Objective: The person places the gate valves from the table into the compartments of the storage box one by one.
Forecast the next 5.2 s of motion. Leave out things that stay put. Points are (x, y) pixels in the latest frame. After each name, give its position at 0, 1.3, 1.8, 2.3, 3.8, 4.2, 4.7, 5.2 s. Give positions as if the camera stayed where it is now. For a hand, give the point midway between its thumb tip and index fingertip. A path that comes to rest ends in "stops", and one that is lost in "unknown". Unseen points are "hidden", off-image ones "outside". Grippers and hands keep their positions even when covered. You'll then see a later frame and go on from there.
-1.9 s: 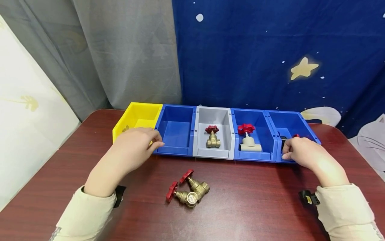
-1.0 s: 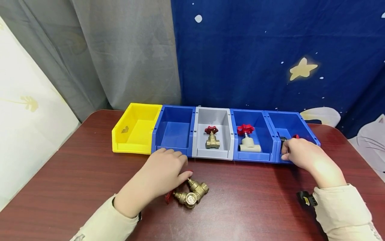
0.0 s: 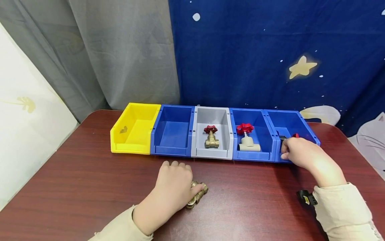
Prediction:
brass gate valve with red handwheel: (198, 187) (201, 188) (200, 186) (201, 173) (173, 135) (170, 135) (169, 133) (173, 134)
left hand: (191, 184) (194, 188) (193, 183) (199, 166) (173, 130) (170, 130) (169, 128) (172, 130)

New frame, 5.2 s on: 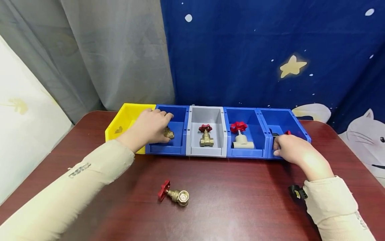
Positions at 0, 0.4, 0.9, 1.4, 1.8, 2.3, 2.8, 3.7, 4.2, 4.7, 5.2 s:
left hand: (167, 129) (169, 134) (172, 137) (173, 136) (169, 133) (167, 135) (166, 148) (175, 171) (178, 181) (180, 192) (178, 198)

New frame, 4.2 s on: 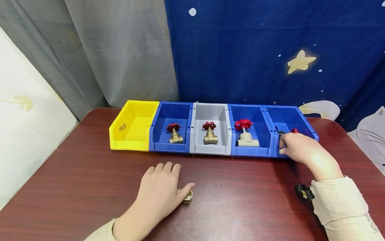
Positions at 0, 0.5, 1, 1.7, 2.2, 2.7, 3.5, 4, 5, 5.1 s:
brass gate valve with red handwheel: (186, 197) (186, 197) (184, 194) (183, 195) (173, 191) (163, 186) (155, 167) (145, 144) (140, 122) (138, 120)
left hand: (181, 179) (184, 190) (182, 196) (180, 192) (174, 187) (166, 179) (153, 157) (141, 135) (136, 115) (135, 113)

